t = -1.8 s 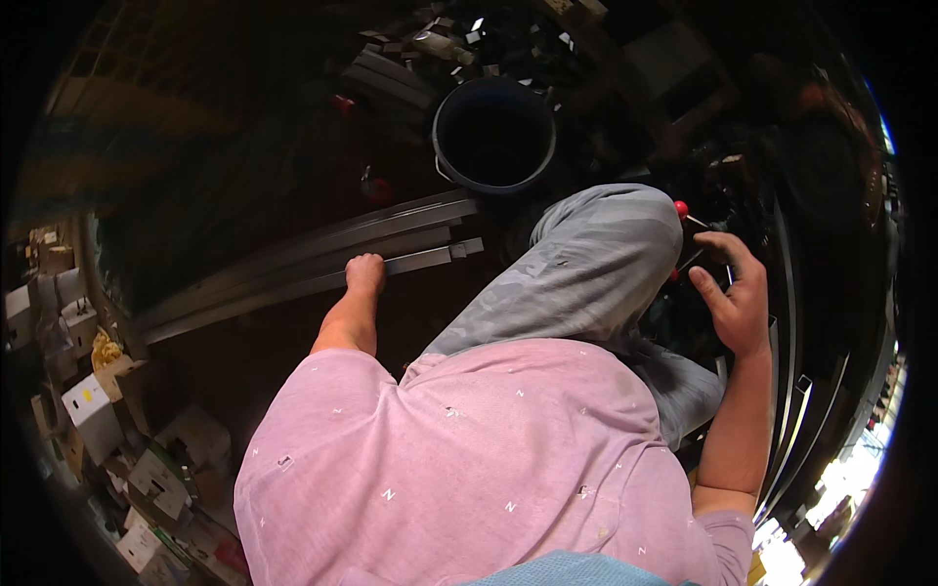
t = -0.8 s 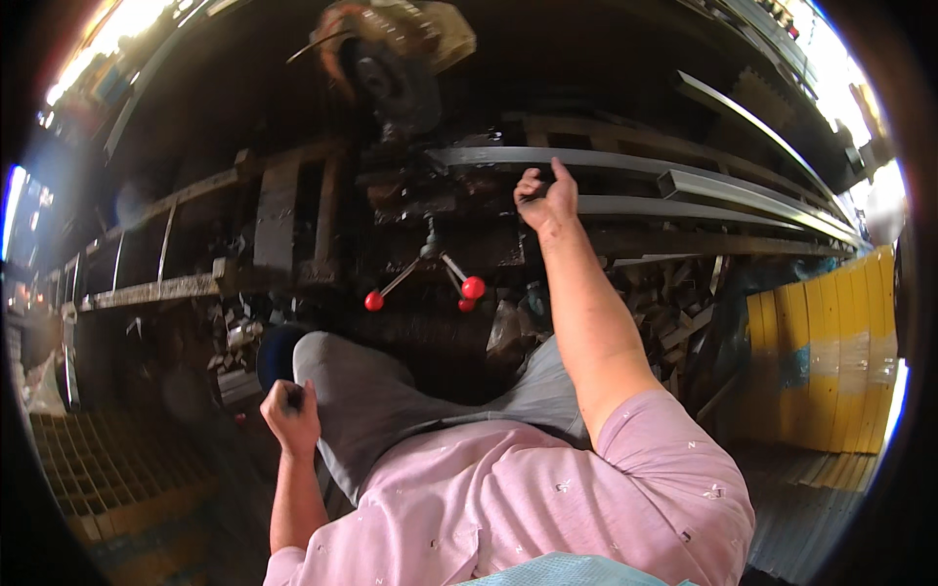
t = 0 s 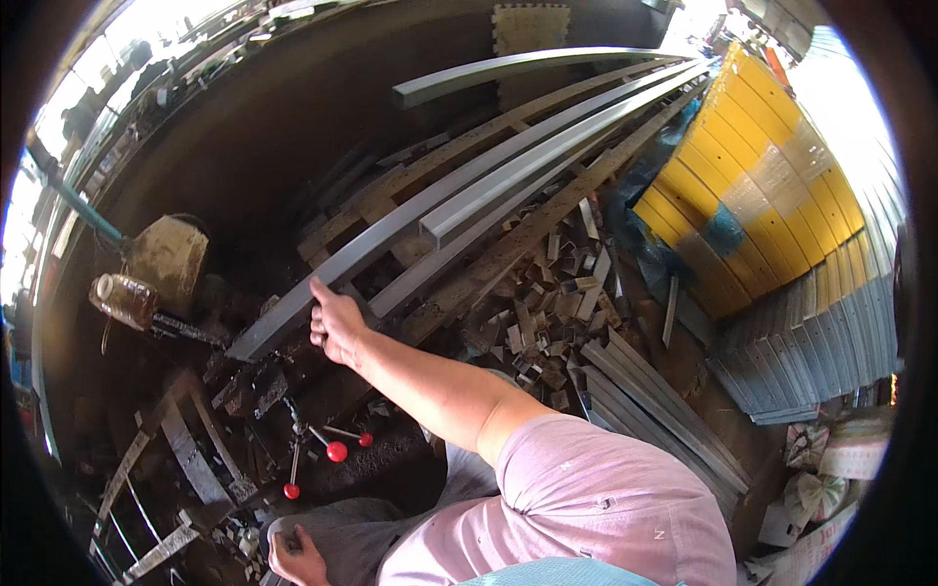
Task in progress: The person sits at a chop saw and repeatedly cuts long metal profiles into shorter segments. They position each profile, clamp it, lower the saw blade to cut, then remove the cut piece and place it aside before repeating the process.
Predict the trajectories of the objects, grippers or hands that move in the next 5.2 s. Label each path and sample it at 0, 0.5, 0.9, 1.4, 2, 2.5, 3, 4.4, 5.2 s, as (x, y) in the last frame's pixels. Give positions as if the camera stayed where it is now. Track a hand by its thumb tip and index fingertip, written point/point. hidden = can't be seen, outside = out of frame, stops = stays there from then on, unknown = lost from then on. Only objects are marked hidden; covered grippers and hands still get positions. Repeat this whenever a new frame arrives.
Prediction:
long square metal tube: (432, 198) (416, 224) (402, 237) (362, 289) (333, 269) (295, 311) (278, 318) (277, 332) (261, 347)
left hand: (295, 525)/(290, 538) (257, 372)/(244, 339) (184, 457)/(169, 432) (173, 486)/(157, 465) (177, 436)/(166, 412) (182, 431)/(179, 418) (178, 428)/(176, 415) (210, 413)/(202, 393) (202, 424)/(195, 410)
right hand: (313, 278)/(317, 299) (258, 359)/(266, 377) (374, 247)/(344, 249) (313, 304)/(289, 323) (286, 331)/(295, 351) (297, 308)/(305, 337) (299, 309)/(308, 339) (307, 308)/(317, 331) (307, 318)/(317, 331)

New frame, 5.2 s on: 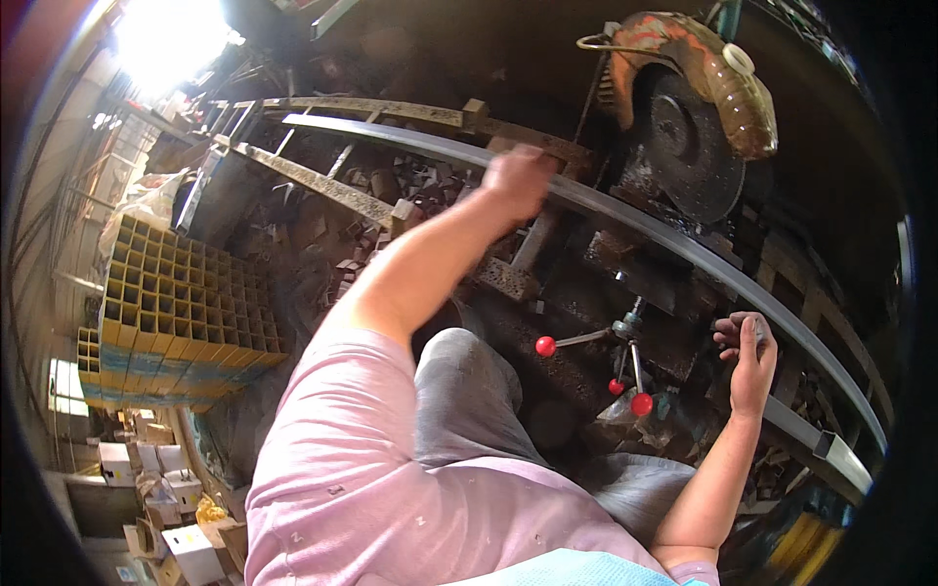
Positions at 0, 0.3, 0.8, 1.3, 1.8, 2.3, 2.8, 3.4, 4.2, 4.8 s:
long square metal tube: (645, 224) (637, 218) (621, 213) (617, 209) (613, 208) (633, 213) stops
left hand: (528, 187)/(536, 171) (552, 192)/(565, 171) (501, 179)/(510, 156) (495, 163)/(503, 149) (476, 155)/(481, 143) (547, 275)/(545, 248) (627, 372)/(612, 348) (662, 421)/(666, 408) (631, 338)/(599, 357) (607, 364)/(601, 340)
right hand: (751, 315)/(733, 321) (744, 309)/(728, 315) (736, 320)/(721, 327) (726, 320)/(715, 327) (718, 320)/(709, 328) (728, 327)/(719, 335) (726, 342)/(721, 349) (708, 341)/(703, 349) (632, 373)/(659, 375) unknown

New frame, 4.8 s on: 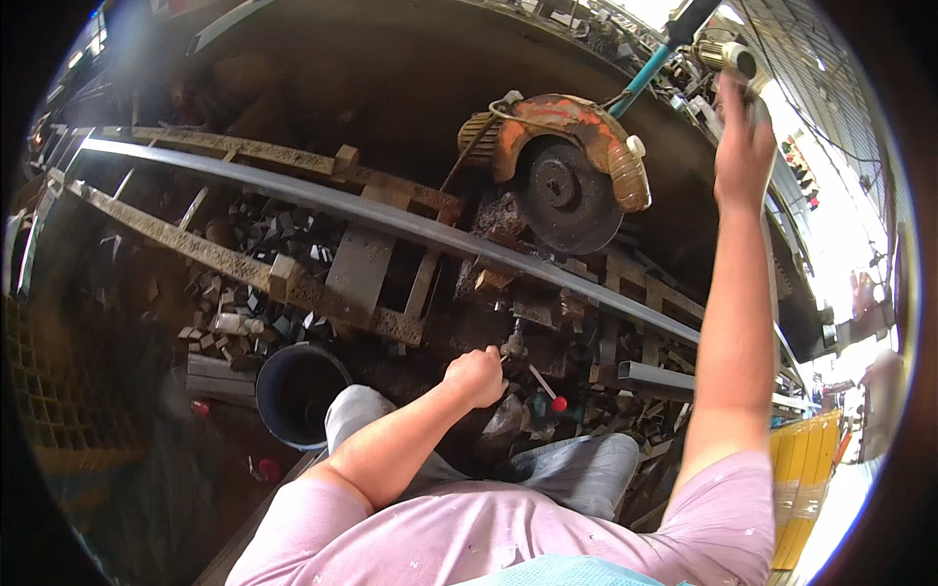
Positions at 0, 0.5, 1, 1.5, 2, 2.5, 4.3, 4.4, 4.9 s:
orange chop saw head with teal lever: (569, 164) (572, 170) (566, 171) (577, 189) (580, 201) (581, 204) (585, 212) stops
left hand: (500, 382)/(486, 363) (514, 404)/(491, 375) (512, 396)/(484, 365) (485, 390)/(466, 374) (478, 381)/(467, 365) stops
right hand: (726, 82)/(719, 82) outside outside (800, 53)/(783, 53) (818, 87)/(800, 84) (826, 97)/(808, 93) (845, 151)/(825, 136) (846, 155)/(826, 140) (849, 187)/(831, 168)

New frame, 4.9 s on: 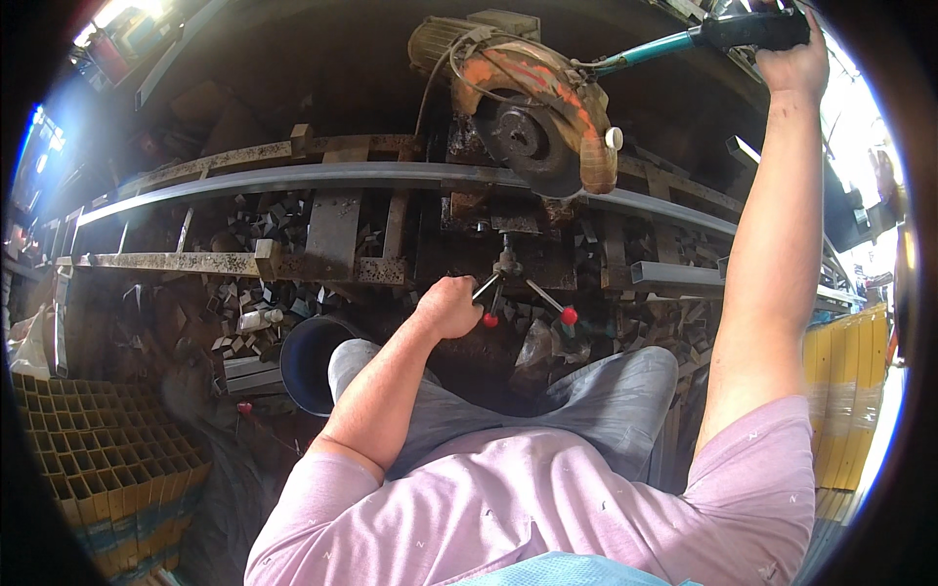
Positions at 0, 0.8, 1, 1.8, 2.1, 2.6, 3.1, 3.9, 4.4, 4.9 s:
orange chop saw head with teal lever: (533, 111) (539, 121) (536, 122) (539, 122) (539, 124) (539, 125) (539, 128) (526, 84) (514, 77) (500, 68)

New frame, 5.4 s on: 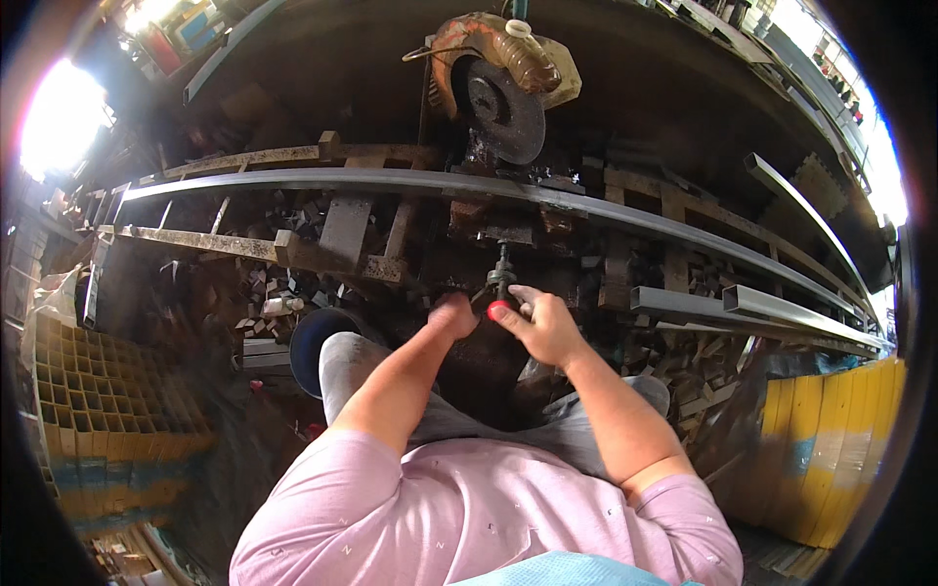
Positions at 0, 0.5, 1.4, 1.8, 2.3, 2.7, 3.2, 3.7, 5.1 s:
shorter square metal tube: (322, 177) (322, 177) (346, 172) (332, 180) (272, 195) (262, 236) (219, 205) (144, 391) (282, 513)
left hand: (477, 318)/(467, 309) (531, 344)/(521, 343) (364, 171)/(366, 178) (336, 175)/(345, 179) (299, 187)/(327, 178) (262, 216)/(289, 214) (212, 218)/(244, 202) (117, 430)/(126, 408) (277, 487)/(289, 481)
right hand: (498, 309)/(512, 289) (556, 255)/(553, 256) (577, 260)/(569, 266) (572, 245)/(574, 228) (492, 242)/(502, 202) (544, 317)/(549, 283) (558, 313)/(559, 277) (537, 284)/(522, 248) (337, 457)/(317, 442)

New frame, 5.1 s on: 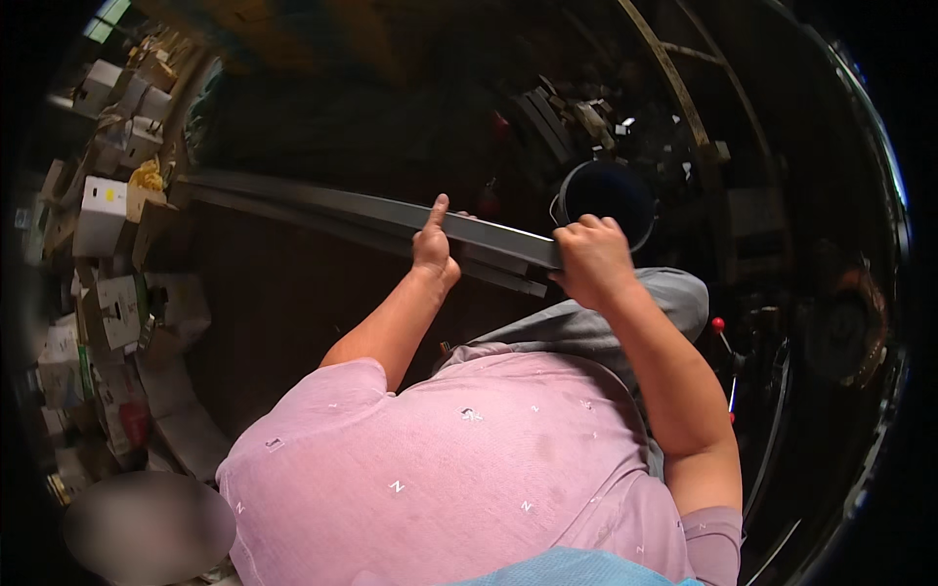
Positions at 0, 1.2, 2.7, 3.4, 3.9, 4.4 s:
shorter square metal tube: (403, 215) (482, 238) (382, 238) (365, 193) (378, 206) (418, 191)
left hand: (436, 198)/(446, 206) (481, 255)/(471, 264) (467, 255)/(456, 266) (512, 217)/(519, 221) (346, 192)/(383, 188) (307, 152)/(333, 154)
right hand: (559, 275)/(568, 248) (714, 432)/(721, 427) (756, 339)/(748, 338) (564, 250)/(557, 180) (629, 272)/(626, 256) (722, 279)/(728, 256)

